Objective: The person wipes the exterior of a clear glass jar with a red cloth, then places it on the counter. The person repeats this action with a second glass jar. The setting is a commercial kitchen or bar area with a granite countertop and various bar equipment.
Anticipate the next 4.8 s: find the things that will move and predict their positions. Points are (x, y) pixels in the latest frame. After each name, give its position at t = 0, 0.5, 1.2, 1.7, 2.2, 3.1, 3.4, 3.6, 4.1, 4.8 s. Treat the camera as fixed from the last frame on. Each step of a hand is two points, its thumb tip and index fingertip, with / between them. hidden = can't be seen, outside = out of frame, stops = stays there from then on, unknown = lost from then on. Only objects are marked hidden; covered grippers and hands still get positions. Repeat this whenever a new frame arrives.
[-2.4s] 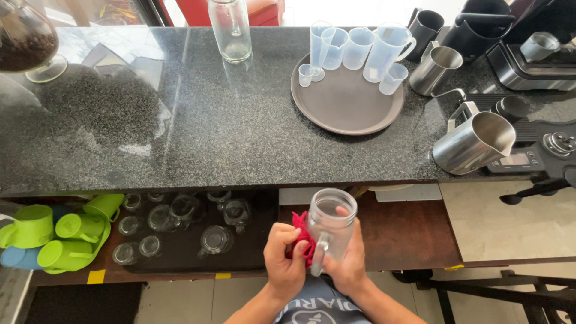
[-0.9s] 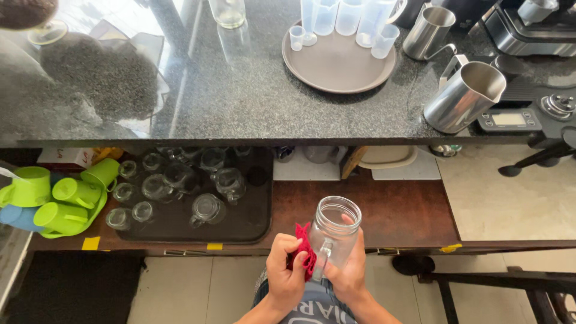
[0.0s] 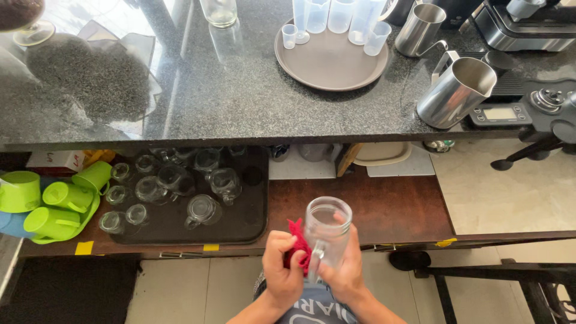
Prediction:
clear glass jar with handle: (327, 234) (318, 237) (320, 240) (320, 236) (320, 232) (316, 237) (308, 250) (312, 245) (311, 242) (318, 233)
red cloth: (298, 246) (293, 233) (294, 234) (298, 233) (298, 231) (291, 232) (286, 227) (287, 230) (287, 227) (295, 234)
left hand: (299, 249)/(294, 243) (289, 238)/(290, 235) (288, 232)/(294, 227) (289, 234)/(297, 212) (290, 239)/(293, 214) (284, 234)/(293, 215) (279, 232)/(299, 224) (281, 232)/(301, 224) (282, 227)/(297, 228) (286, 237)/(294, 218)
right hand: (320, 265)/(336, 216) (307, 265)/(330, 216) (308, 270)/(329, 219) (308, 265)/(331, 216) (309, 260)/(332, 214) (307, 267)/(324, 217) (301, 280)/(321, 223) (304, 275)/(320, 223) (303, 272)/(324, 221) (305, 260)/(330, 214)

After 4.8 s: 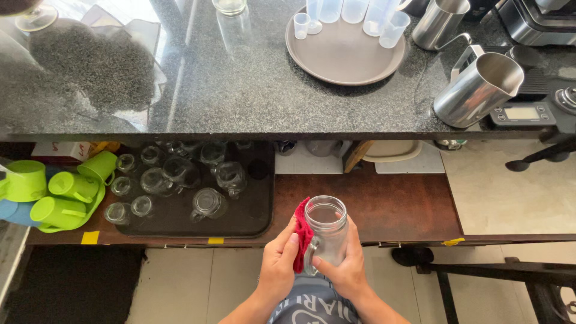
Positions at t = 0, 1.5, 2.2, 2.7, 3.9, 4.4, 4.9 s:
clear glass jar with handle: (326, 232) (326, 243) (334, 238) (338, 235) (337, 237) (344, 234) (345, 231)
red cloth: (302, 233) (299, 227) (310, 230) (311, 238) (312, 226) (319, 221) (320, 227)
left hand: (293, 236)/(301, 217) (299, 231)/(312, 218) (308, 243)/(310, 216) (307, 246)/(312, 219) (309, 231)/(321, 213) (320, 234)/(326, 209) (322, 238)/(325, 209)
right hand: (313, 260)/(339, 213) (317, 273)/(337, 218) (322, 266)/(347, 218) (326, 262)/(352, 215) (326, 267)/(350, 214) (332, 263)/(357, 212) (332, 259)/(359, 211)

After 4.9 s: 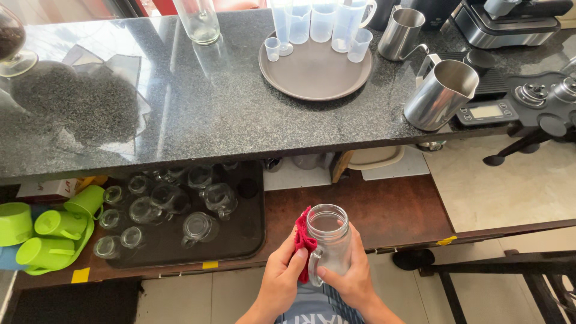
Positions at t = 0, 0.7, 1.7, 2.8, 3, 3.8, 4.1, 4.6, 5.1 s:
clear glass jar with handle: (329, 240) (324, 243) (295, 252) (296, 228) (300, 227) (316, 247) (329, 233) (336, 232) (338, 240)
red cloth: (303, 238) (298, 229) (267, 235) (270, 239) (276, 237) (293, 223) (303, 234) (310, 236) (309, 239)
left hand: (305, 249)/(308, 220) (304, 250)/(309, 227) (270, 247)/(281, 228) (271, 253)/(269, 234) (279, 255)/(273, 229) (290, 239)/(300, 218) (300, 250)/(301, 218) (303, 258)/(312, 223) (302, 259)/(318, 225)
right hand: (318, 269)/(342, 219) (317, 272)/(336, 221) (290, 284)/(303, 229) (284, 260)/(302, 211) (288, 259)/(307, 210) (310, 279)/(324, 226) (321, 263)/(337, 216) (329, 256)/(342, 213) (332, 270)/(351, 220)

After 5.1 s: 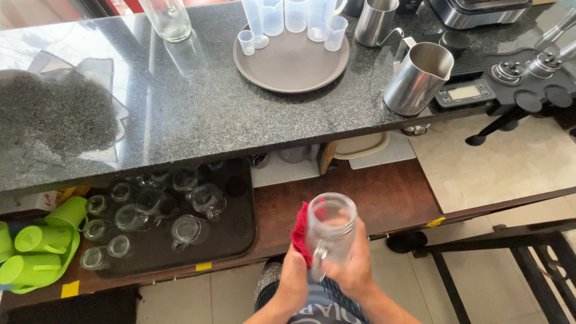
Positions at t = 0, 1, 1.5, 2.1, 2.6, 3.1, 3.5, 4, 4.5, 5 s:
clear glass jar with handle: (329, 232) (342, 250) (330, 250) (316, 239) (329, 241) (322, 243) (319, 245) (310, 254) (313, 255) (318, 268)
red cloth: (301, 234) (308, 231) (299, 240) (279, 234) (303, 238) (300, 232) (294, 224) (294, 220) (297, 221) (303, 230)
left hand: (295, 254)/(309, 219) (282, 243)/(326, 233) (296, 251)/(325, 238) (288, 246)/(287, 226) (309, 266)/(296, 225) (302, 268)/(292, 215) (296, 258)/(296, 224) (278, 243)/(304, 227) (274, 239)/(308, 219) (274, 244)/(311, 222)
right hand: (325, 263)/(341, 211) (330, 284)/(350, 227) (340, 280)/(327, 224) (340, 283)/(342, 213) (348, 258)/(343, 212) (342, 256)/(333, 212) (337, 260)/(331, 216) (330, 269)/(317, 226) (330, 268)/(321, 224) (343, 271)/(322, 235)

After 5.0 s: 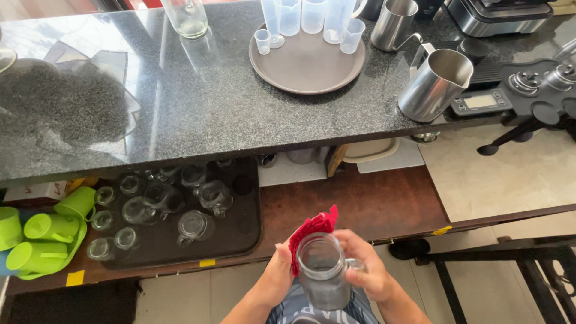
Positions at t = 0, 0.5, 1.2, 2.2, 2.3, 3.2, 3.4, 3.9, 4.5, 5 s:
clear glass jar with handle: (323, 270) (327, 276) (337, 268) (326, 245) (322, 250) (318, 274) (322, 270) (341, 241) (339, 276) (351, 266)
red cloth: (311, 231) (312, 238) (306, 242) (317, 227) (319, 229) (319, 255) (322, 255) (317, 241) (316, 241) (335, 234)
left hand: (281, 243)/(318, 223) (271, 238)/(324, 220) (268, 235)/(320, 219) (331, 270)/(332, 232) (334, 269)/(334, 237) (317, 248)/(316, 243) (322, 252)/(320, 241) (333, 272)/(309, 229) (327, 288)/(341, 230) (353, 278)/(357, 226)
right hand: (349, 274)/(328, 237) (357, 268)/(334, 233) (365, 255)/(346, 235) (344, 238)/(333, 209) (334, 254)/(325, 215) (314, 272)/(327, 221) (321, 268)/(334, 223) (356, 254)/(374, 220) (370, 271)/(357, 226) (378, 264)/(375, 259)

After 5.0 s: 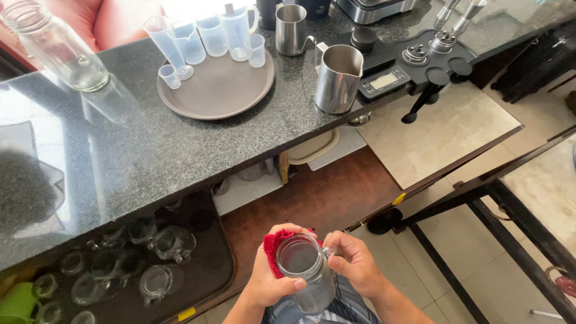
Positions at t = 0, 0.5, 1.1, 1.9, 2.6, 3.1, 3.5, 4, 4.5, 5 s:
clear glass jar with handle: (305, 271) (322, 254) (333, 238) (328, 250) (312, 253) (295, 271) (300, 252) (300, 258) (304, 256) (296, 276)
red cloth: (279, 247) (295, 240) (314, 258) (310, 246) (286, 253) (272, 252) (273, 273) (265, 256) stops
left hand: (303, 283)/(300, 230) (324, 264)/(298, 218) (339, 305)/(301, 245) (309, 265)/(301, 229) (283, 262)/(287, 228) (248, 253)/(285, 236) (243, 260)/(281, 240) (266, 261)/(276, 241) (269, 261)/(277, 236) (256, 260)/(279, 241)
right hand: (330, 259)/(329, 254) (348, 247)/(348, 254) (359, 243)/(360, 252) (352, 256)/(352, 268) (339, 255)/(341, 265) (331, 276)/(323, 276) (329, 260)/(323, 259) (330, 245)/(320, 248) (331, 251)/(326, 254) (328, 268)/(316, 266)

